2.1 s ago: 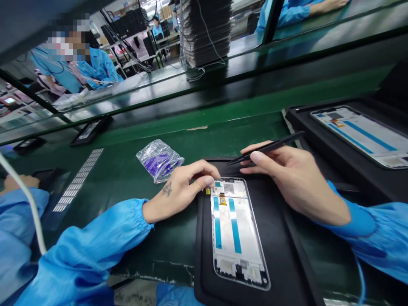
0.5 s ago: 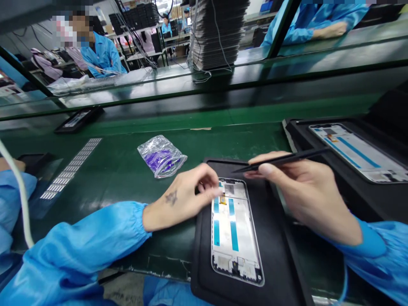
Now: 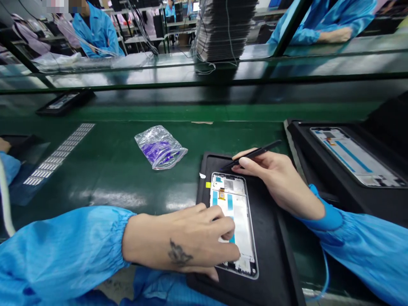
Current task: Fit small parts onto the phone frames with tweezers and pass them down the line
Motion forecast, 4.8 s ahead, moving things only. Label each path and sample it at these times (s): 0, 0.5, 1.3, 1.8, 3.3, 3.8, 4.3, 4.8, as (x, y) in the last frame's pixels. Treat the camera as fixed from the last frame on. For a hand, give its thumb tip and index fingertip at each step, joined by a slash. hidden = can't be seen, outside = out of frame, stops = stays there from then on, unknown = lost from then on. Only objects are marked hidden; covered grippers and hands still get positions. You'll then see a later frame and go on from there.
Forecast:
black tweezers: (251, 155) (256, 160) (252, 169) (254, 168) (251, 162) (252, 161) (252, 161) (254, 165)
silver phone frame with blue strips: (232, 223) (248, 218) (248, 222) (247, 220) (245, 220) (245, 220) (246, 221) (247, 225)
left hand: (222, 277)/(220, 253) (233, 257)/(243, 259) (238, 264)/(237, 257) (242, 263)/(239, 251) (242, 266)/(237, 250) (240, 263)/(235, 249) (237, 264)/(235, 248) (236, 274)/(236, 255)
right hand: (237, 158)/(233, 158) (238, 164)/(236, 164) (237, 172)/(231, 170) (239, 173)/(233, 170) (236, 166)/(234, 165) (235, 166)/(233, 165) (236, 166)/(234, 165) (239, 168)/(236, 168)

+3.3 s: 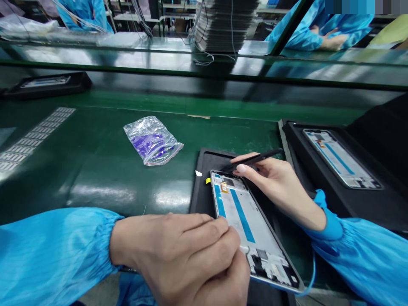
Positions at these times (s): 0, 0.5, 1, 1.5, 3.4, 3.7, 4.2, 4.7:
black tweezers: (251, 161) (251, 159) (252, 160) (254, 164) (289, 236) (244, 227) (244, 213) (259, 173)
silver phone frame with blue strips: (247, 225) (248, 225) (249, 226) (252, 231) (173, 87) stops
left hand: (243, 276)/(237, 256) (241, 272)/(235, 255) (237, 272)/(234, 253) (235, 282)/(234, 259) (166, 142)/(168, 144) (169, 143)/(169, 143) (172, 138)/(173, 143) (207, 187)/(209, 185)
right hand: (236, 164)/(232, 163) (234, 164)/(231, 162) (235, 164)/(232, 163) (238, 167)/(234, 166) (254, 224)/(236, 216) (231, 215)/(210, 211) (230, 210)/(214, 204) (240, 176)/(232, 173)

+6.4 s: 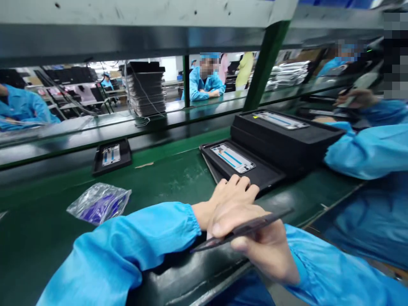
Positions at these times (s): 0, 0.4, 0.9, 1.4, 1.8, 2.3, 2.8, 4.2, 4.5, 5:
black tweezers: (244, 229) (314, 213) (179, 169) (171, 172) (171, 174) (171, 172) (172, 178) (171, 179) stops
black tray: (241, 166) (247, 164) (177, 242) (177, 235) (185, 237) (188, 237) stops
silver phone frame with blue strips: (231, 158) (237, 157) (145, 222) (142, 215) (146, 224) (154, 220) (148, 224) (149, 227) (151, 227) (154, 228)
left hand: (255, 202)/(251, 197) (242, 198)/(239, 196) outside outside outside (170, 259)/(165, 265) (163, 270)/(161, 278) (157, 266)/(158, 285) (160, 267)/(158, 283) (167, 282)/(159, 284)
right hand: (233, 242)/(212, 234) (301, 221)/(273, 206) (170, 177)/(170, 178) (163, 178)/(164, 179) (163, 181)/(164, 182) (163, 178)/(164, 179) (163, 185)/(163, 187) (163, 187)/(162, 187) (163, 187)/(162, 187) (164, 189)/(162, 191)

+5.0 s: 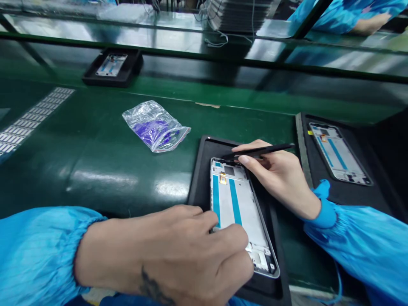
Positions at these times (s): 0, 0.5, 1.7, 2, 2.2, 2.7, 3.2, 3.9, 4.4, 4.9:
black tweezers: (258, 151) (318, 138) hidden hidden (289, 193) (294, 193) (293, 192) (297, 191) stops
black tray: (237, 218) (237, 218) (261, 64) (283, 29) stops
silver phone frame with blue strips: (240, 214) (236, 205) (260, 50) (274, 20) stops
clear plastic bag of purple parts: (156, 128) (156, 128) (156, 128) (162, 124) (161, 124) (157, 123) (160, 118) (160, 122) stops
left hand: (235, 282)/(216, 265) (219, 236)/(209, 240) (221, 84)/(218, 84) (176, 128)/(174, 130) (173, 128)/(173, 128) (175, 131)/(174, 131) (180, 134)/(178, 134) (202, 149)/(200, 147) (215, 166)/(212, 162) (218, 164)/(215, 161)
right hand: (239, 156)/(233, 156) (284, 139)/(275, 134) unknown

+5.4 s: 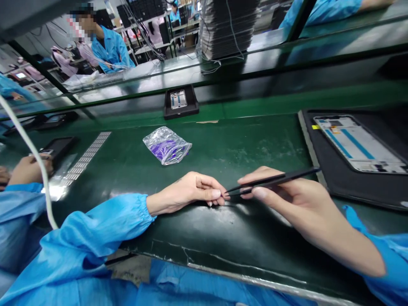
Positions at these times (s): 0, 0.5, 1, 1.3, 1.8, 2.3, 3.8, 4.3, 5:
black tweezers: (273, 181) (261, 182) (256, 180) (255, 181) (256, 179) (257, 182) hidden hidden (308, 138)
black tray: hidden hidden (395, 71) (395, 71) (395, 71) (395, 71) (378, 76) (281, 97) (222, 222)
silver phone frame with blue strips: hidden hidden hidden hidden outside outside (389, 71) (286, 90) (207, 197)
left hand: (227, 195)/(227, 197) (225, 200)/(226, 200) (226, 200)/(226, 200) (227, 200)/(226, 199) (225, 201)/(227, 201) (225, 200)/(225, 201) (344, 103)/(350, 94) (246, 113)/(246, 115) (242, 277)/(238, 259)
right hand: (248, 185)/(240, 189) (238, 189)/(232, 193) (236, 188)/(231, 191) (235, 188)/(230, 189) (237, 187)/(232, 188) (237, 190)/(231, 193) unknown

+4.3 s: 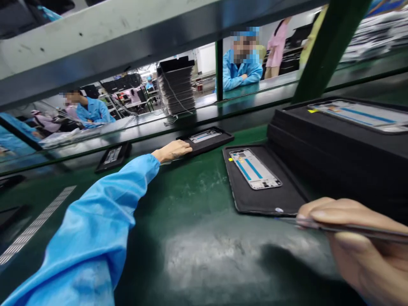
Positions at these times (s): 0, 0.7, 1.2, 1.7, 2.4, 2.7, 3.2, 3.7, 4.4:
black tweezers: (270, 202) (183, 174) (166, 175) (165, 185) (166, 191) (167, 192) (168, 189) stops
black tray: (205, 140) (152, 255) (156, 249) (161, 249) stops
silver phone frame with blue strips: (205, 136) (132, 231) (135, 235) (129, 239) (136, 239) (138, 239) stops
left hand: (187, 152)/(189, 153) outside/(170, 295) (154, 269)/(153, 278) (141, 282)/(134, 284) (141, 280)/(137, 286) (145, 281)/(140, 285) (142, 283)/(138, 287) (146, 283)/(139, 287) (147, 286)/(140, 287)

